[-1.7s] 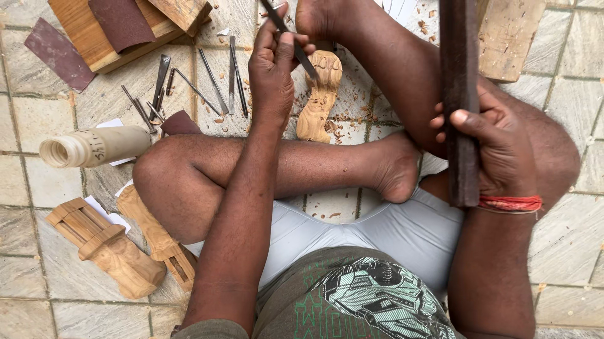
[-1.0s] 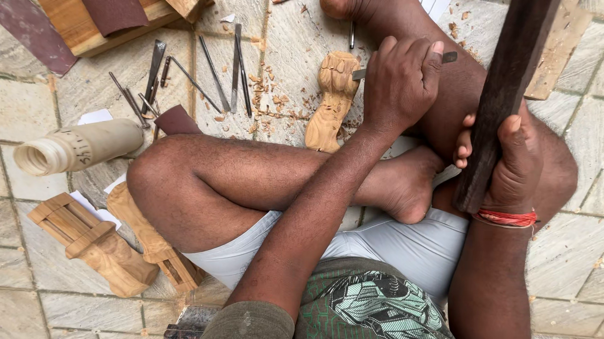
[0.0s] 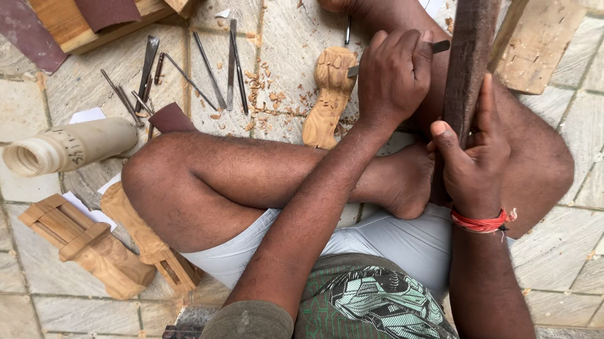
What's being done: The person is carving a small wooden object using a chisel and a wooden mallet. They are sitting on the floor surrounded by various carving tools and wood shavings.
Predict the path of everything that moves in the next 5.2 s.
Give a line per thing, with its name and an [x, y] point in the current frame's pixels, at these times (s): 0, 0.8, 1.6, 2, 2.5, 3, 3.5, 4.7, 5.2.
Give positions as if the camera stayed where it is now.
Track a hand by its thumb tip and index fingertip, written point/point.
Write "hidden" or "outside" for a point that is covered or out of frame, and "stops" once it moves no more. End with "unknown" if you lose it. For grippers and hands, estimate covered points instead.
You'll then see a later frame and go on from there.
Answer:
flat metal chisel: [399, 58] [395, 52] [395, 44] [386, 44] [330, 55] [347, 45] [364, 13] [364, 26] [362, 25]
dark wooden mallet stick: [465, 85] [466, 82] [474, 66] [452, 72] [439, 86] [493, 111] [486, 116] [499, 17] [508, 13]
left hand: [429, 36]/[423, 45] [416, 27]/[414, 43] [408, 21]/[411, 41] [395, 17]/[407, 33] [312, 34]/[331, 50] [347, 66]/[350, 56] [360, 31]/[368, 15] [360, 27]/[373, 11] [361, 34]/[362, 16]
right hand: [440, 120]/[495, 78] [434, 132]/[495, 84] [432, 132]/[496, 81] [420, 140]/[484, 79] [431, 159]/[486, 100] [477, 151]/[496, 109] [472, 149]/[480, 111] [468, 52]/[505, 3] [472, 52]/[503, 6]

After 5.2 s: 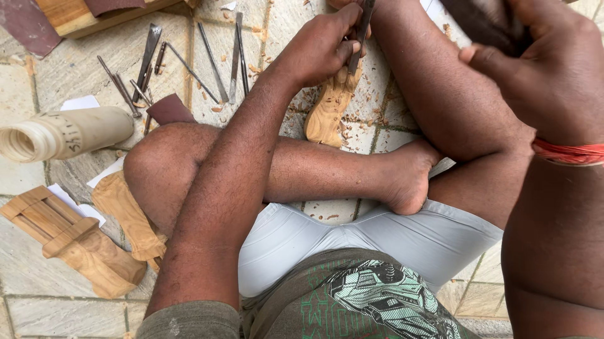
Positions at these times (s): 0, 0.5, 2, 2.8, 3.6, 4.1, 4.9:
flat metal chisel: [361, 36] [356, 34] [351, 43] [347, 59] [348, 59] [356, 54] [354, 24]
dark wooden mallet stick: [491, 21] [498, 18] [430, 48] [414, 56] [410, 57] [424, 62] [473, 109]
left hand: [359, 43]/[360, 28] [354, 42]/[355, 28] [348, 60]/[349, 51] [341, 68]/[347, 58] [340, 66]/[350, 55] [348, 67]/[352, 62] [354, 48]/[352, 34]
right hand: [462, 53]/[486, 15] [468, 52]/[494, 34] [442, 90]/[454, 15] [416, 105]/[435, 37] [414, 110]/[433, 40] [422, 112]/[454, 46] [463, 145]/[488, 101]

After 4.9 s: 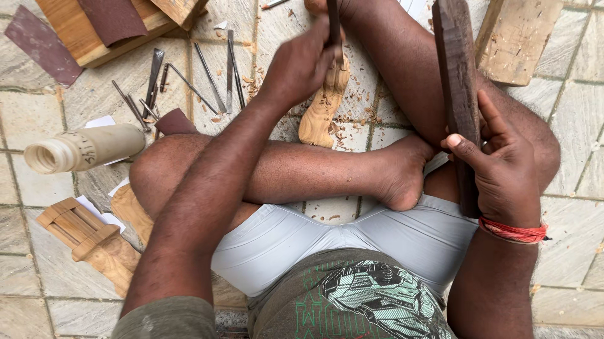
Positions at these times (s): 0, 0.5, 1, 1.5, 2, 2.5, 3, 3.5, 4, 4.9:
flat metal chisel: [334, 26] [343, 42] [347, 46] [350, 42] [349, 45] [350, 41] [348, 46] [345, 63] [328, 43] [331, 23]
dark wooden mallet stick: [460, 102] [453, 81] [463, 21] [439, 30] [417, 55] [427, 53] [416, 58] [408, 73] [487, 97] [425, 2]
left hand: [336, 49]/[334, 36] [346, 48]/[344, 31] [347, 50]/[350, 18] [348, 52]/[347, 31] [344, 63]/[341, 49] [343, 64]/[339, 54] [341, 66]/[338, 57] [337, 78]/[335, 74] [339, 64]/[334, 58] [339, 41]/[334, 25]
right hand: [450, 139]/[476, 92] [435, 104]/[472, 47] [436, 45]/[450, 21] [430, 62]/[450, 15] [415, 87]/[445, 13] [413, 93]/[452, 26] [410, 99]/[447, 38] [405, 124]/[442, 65] [466, 137]/[497, 88] [406, 44]/outside

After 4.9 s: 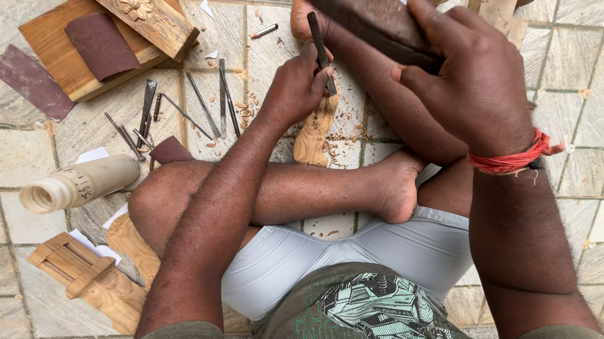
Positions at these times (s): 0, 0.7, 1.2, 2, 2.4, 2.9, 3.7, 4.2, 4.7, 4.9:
flat metal chisel: [322, 54] [319, 72] [322, 73] [326, 77] [329, 75] [306, 56] [327, 51] stops
dark wooden mallet stick: [411, 40] [406, 49] [402, 52] [399, 66] [389, 61] [414, 89] [434, 108] [413, 53] [407, 15] [403, 17]
left hand: [331, 69]/[325, 55] [327, 74]/[316, 67] [332, 79]/[323, 71] [335, 79]/[322, 77] [338, 82]/[325, 81] [318, 69]/[313, 53] [339, 72]/[333, 59] stops
right hand: [396, 76]/[414, 4] [380, 70]/[381, 15] [369, 74]/[378, 22] [387, 95]/[390, 30] [388, 104]/[395, 39] [409, 125]/[434, 62] [429, 129]/[431, 98] [398, 97]/[427, 28] [401, 58]/outside [393, 62]/outside

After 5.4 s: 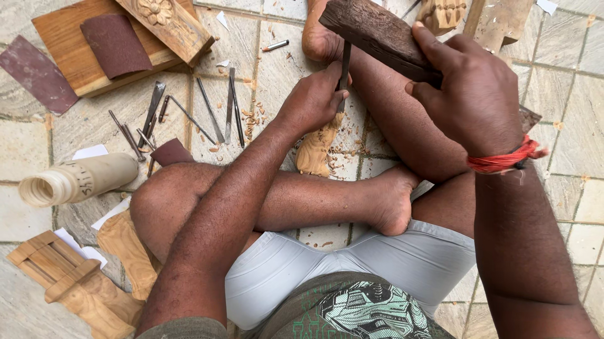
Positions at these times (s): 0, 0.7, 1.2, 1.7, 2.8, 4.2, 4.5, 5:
flat metal chisel: [344, 75] [346, 72] [344, 75] [348, 75] [350, 95] [311, 132] [274, 81] [300, 91]
dark wooden mallet stick: [420, 58] [422, 53] [419, 68] [430, 57] [406, 102] [523, 153] [583, 199] [496, 225]
carved wooden lion-paw leg: [319, 138] [319, 138] [319, 138] [319, 138] [319, 138] [319, 138] [319, 138] [330, 92]
left hand: [348, 92]/[344, 78] [349, 93]/[346, 79] [348, 94]/[346, 80] [348, 96]/[346, 80] [343, 104]/[339, 99] [320, 127]/[322, 117] [293, 86]/[287, 90] [319, 107]/[285, 85]
right hand: [407, 86]/[424, 24] [412, 92]/[433, 27] [412, 99]/[431, 34] [413, 100]/[444, 37] [402, 141]/[434, 90] [502, 167]/[529, 140] [580, 132]/[552, 44] outside

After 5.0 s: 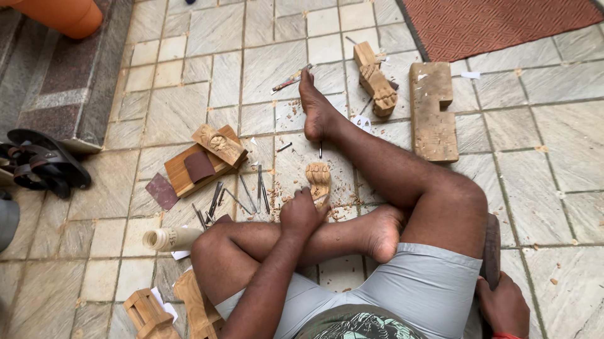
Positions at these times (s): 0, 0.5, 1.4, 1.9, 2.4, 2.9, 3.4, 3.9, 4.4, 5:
flat metal chisel: [316, 198] [321, 196] [349, 208] [324, 189] [286, 213] [379, 264] [322, 245] [293, 235] [306, 253] [306, 234]
dark wooden mallet stick: [491, 259] [478, 246] hidden hidden hidden hidden hidden hidden hidden hidden
carved wooden lion-paw leg: [319, 186] [315, 187] [329, 190] [301, 169] [293, 184] stops
left hand: [331, 206]/[306, 197] [318, 206]/[313, 202] [336, 202]/[344, 202] [314, 185]/[323, 181] [291, 209]/[306, 210] [389, 276]/[394, 273] [335, 252]/[339, 249] [295, 228]/[311, 239] [301, 239]/[313, 236] [310, 232]/[311, 225]
right hand: [317, 120]/[311, 57] [316, 119]/[325, 49] [320, 125]/[324, 53] [324, 129]/[326, 60] [321, 136]/[321, 67] [320, 131]/[323, 72] [326, 131]/[317, 64] [317, 152]/[312, 88] [309, 148]/[318, 99] [320, 125]/[318, 148]

